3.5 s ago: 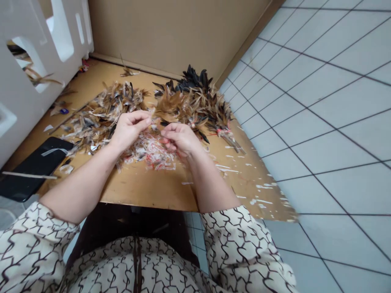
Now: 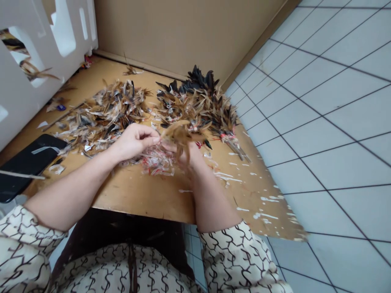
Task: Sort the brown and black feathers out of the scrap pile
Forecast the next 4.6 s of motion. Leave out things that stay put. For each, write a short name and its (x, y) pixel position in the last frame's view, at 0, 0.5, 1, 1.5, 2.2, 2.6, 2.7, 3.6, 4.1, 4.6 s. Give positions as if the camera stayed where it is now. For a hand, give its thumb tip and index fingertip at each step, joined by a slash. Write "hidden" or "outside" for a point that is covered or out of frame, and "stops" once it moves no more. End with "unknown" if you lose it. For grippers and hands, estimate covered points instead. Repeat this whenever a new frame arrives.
small bunch of brown feathers: (177, 135) (167, 127) (164, 125) (163, 122) (160, 120) (160, 119) (160, 119) (157, 125) (156, 124) (155, 127)
red string: (161, 142) (154, 139) (156, 139) (159, 137) (153, 136) (154, 141) stops
left hand: (160, 140)/(157, 147) (155, 137)/(152, 142) (159, 142)/(156, 143) (157, 143)/(158, 144) (158, 145)/(160, 144) (157, 148)/(159, 147) (157, 149)/(157, 148) (158, 155)/(155, 153) (155, 139)/(154, 135) (153, 139)/(151, 143)
right hand: (159, 139)/(162, 143) (154, 142)/(155, 148) (158, 135)/(157, 142) (160, 137)/(160, 136) (156, 146)/(155, 138) (154, 145)/(154, 145) (154, 145)/(153, 146) (154, 143)/(157, 145) stops

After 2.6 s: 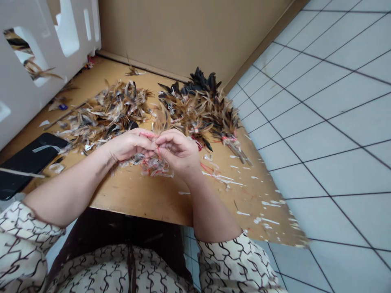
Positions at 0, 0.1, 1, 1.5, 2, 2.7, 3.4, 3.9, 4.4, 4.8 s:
small bunch of brown feathers: (161, 120) (161, 120) (158, 126) stops
left hand: (157, 149)/(159, 148) (157, 150)/(157, 149) (157, 156)/(155, 154) (155, 140)/(155, 136) (153, 140)/(151, 144) (157, 144)/(153, 146) (150, 147)/(153, 140) (150, 150)/(157, 144) (158, 143)/(157, 142) (160, 144)/(157, 143)
right hand: (154, 146)/(154, 146) (154, 146)/(153, 147) (154, 144)/(157, 146) (155, 144)/(157, 145) (153, 144)/(157, 144) (152, 147)/(159, 146) (151, 147)/(155, 145) (155, 146)/(148, 145) (160, 141)/(153, 143) (161, 141)/(158, 144)

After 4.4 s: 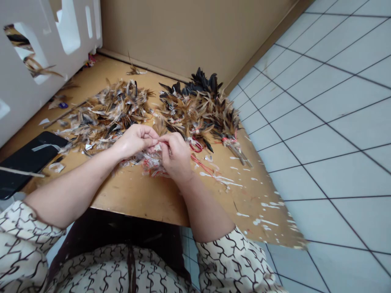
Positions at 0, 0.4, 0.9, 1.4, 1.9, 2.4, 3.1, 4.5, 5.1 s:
small bunch of brown feathers: (159, 127) (159, 127) (159, 127) (156, 123) (156, 124) (160, 122) (160, 122) (160, 120) (191, 118)
red string: (158, 143) (159, 143) (160, 142) (159, 140) (155, 142) (153, 141) (153, 142) (159, 138) (196, 130)
left hand: (159, 143)/(158, 143) (162, 145)/(158, 143) (160, 144)/(158, 144) (156, 136)/(154, 136) (163, 136)/(153, 138) (159, 136)/(153, 136) (161, 134)/(153, 139) (152, 127)/(148, 121) (122, 117)/(123, 115)
right hand: (162, 142)/(154, 143) (163, 142)/(159, 144) (163, 140)/(162, 143) (164, 140)/(164, 146) (159, 144)/(157, 149) (156, 146)/(155, 150) (156, 146)/(156, 153) (153, 140)/(157, 145) (195, 130)/(194, 132)

